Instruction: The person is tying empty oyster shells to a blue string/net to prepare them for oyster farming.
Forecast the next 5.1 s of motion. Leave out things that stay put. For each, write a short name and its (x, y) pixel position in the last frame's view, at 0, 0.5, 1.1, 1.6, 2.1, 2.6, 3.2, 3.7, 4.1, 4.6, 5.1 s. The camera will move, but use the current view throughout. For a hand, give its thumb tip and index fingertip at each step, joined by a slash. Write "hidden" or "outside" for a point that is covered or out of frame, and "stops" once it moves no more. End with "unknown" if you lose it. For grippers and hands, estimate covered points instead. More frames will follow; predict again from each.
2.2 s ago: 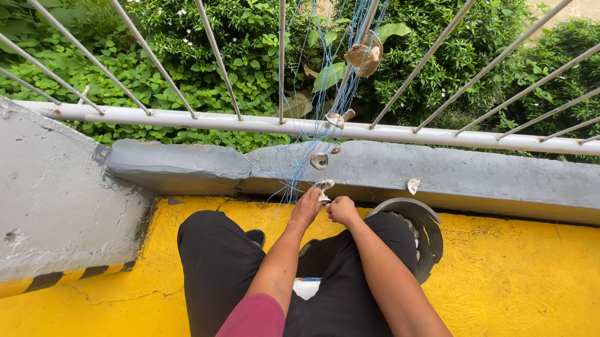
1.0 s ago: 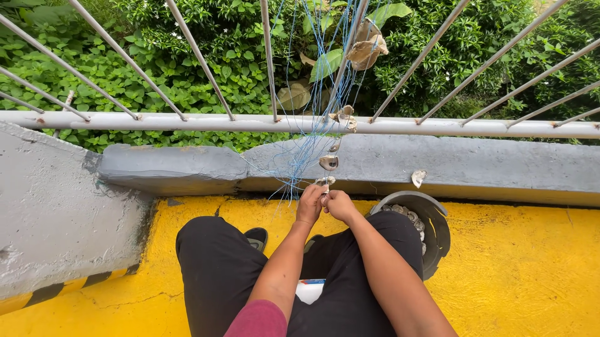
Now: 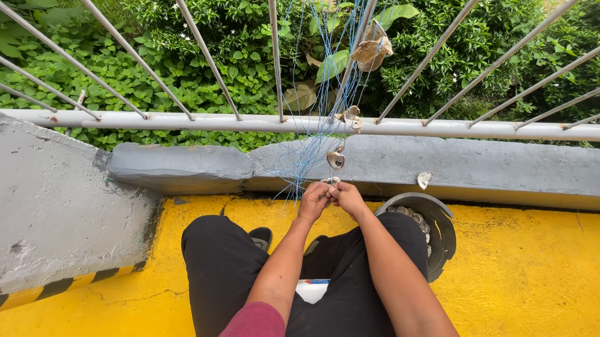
white oyster shell: (332, 191) (329, 199) (329, 201) (328, 203) (327, 200) (327, 198) (334, 199) (330, 193) (329, 192) (328, 191) (330, 199)
right hand: (331, 188)/(330, 195) (341, 181)/(342, 183) (340, 182)/(339, 184) (338, 183)/(339, 184) (331, 185)/(331, 189) (331, 184)/(331, 187) (337, 181)/(329, 185) (333, 185)/(336, 193) (333, 188)/(330, 189) (334, 185)/(329, 189) (330, 191)/(327, 194)

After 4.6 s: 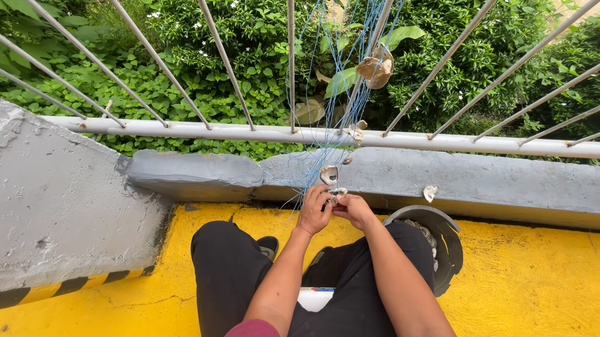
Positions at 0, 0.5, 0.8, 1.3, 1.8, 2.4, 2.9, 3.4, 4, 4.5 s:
blue string strung with shells: (335, 172) (335, 176) (338, 179) (342, 179) (343, 180) (344, 181) (337, 174) (336, 173) (345, 182) (342, 184)
right hand: (339, 196)/(334, 200) (335, 202)/(332, 204) (335, 205)/(337, 205) (337, 206)/(335, 209) (337, 206)/(339, 208) (336, 207)/(338, 209) (341, 200)/(342, 208) (331, 206)/(335, 204) (339, 209)/(342, 211) (341, 210)/(341, 211)

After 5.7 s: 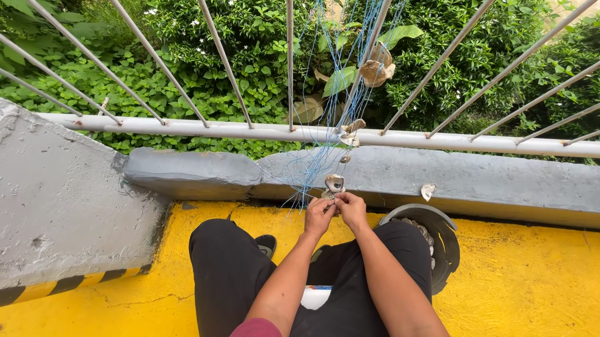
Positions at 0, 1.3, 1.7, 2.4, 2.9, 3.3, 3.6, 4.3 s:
white oyster shell: hidden (328, 207) (330, 206) (325, 213) (322, 218) stops

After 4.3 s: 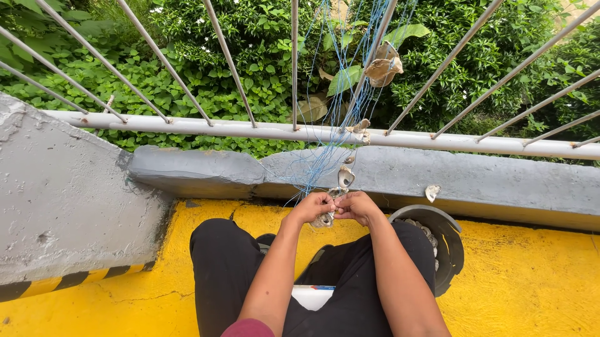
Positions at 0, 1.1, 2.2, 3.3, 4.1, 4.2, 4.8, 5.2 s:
blue string strung with shells: (347, 174) (355, 168) (355, 171) (355, 171) (359, 171) (359, 171) (359, 172) (355, 173)
left hand: (335, 208)/(334, 208) (331, 202)/(330, 202) (333, 206)/(335, 205) (332, 210)/(334, 209) (330, 204)/(332, 204) (330, 205)/(331, 205) (329, 201)/(331, 201) (329, 196)/(332, 197)

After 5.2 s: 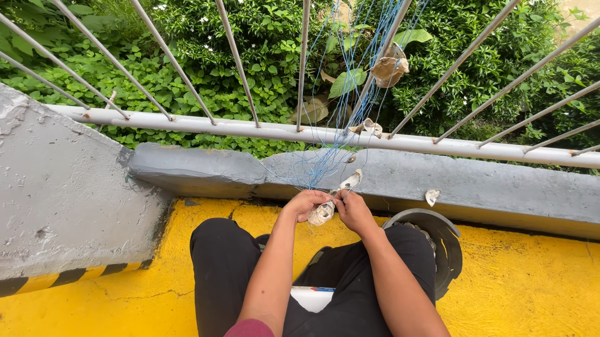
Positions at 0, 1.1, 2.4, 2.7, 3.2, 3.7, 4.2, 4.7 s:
white oyster shell: (322, 213) (332, 214) (341, 208) (334, 196) (333, 204) (331, 202) (328, 200) (326, 199)
blue string strung with shells: (355, 176) (369, 171) (367, 172) (370, 167) (360, 172) (340, 170) (339, 176) (323, 168)
left hand: (328, 198)/(332, 199) (335, 194)/(337, 199) (336, 204)/(331, 201) (340, 213)/(337, 210) (335, 196)/(331, 194) (336, 198)/(334, 199) (333, 202)/(332, 200) (326, 190)/(325, 187)
right hand: (334, 201)/(338, 201) (342, 191)/(341, 196) (340, 186)/(341, 188) (348, 180)/(348, 185) (338, 184)/(337, 188) (334, 186)/(334, 195) (335, 190)/(337, 193) (428, 255)/(432, 256)

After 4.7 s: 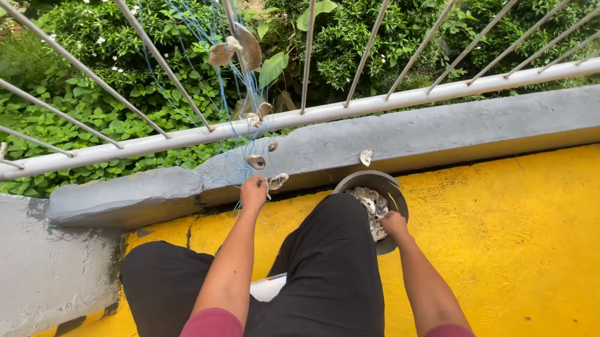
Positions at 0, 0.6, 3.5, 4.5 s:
white oyster shell: hidden hidden (373, 174) (373, 228)
left hand: (265, 181)/(265, 178) (264, 180)/(259, 170) outside outside
right hand: (378, 216)/(384, 215) (372, 238)/(374, 227) (386, 167)/(375, 163) (372, 217)/(367, 217)

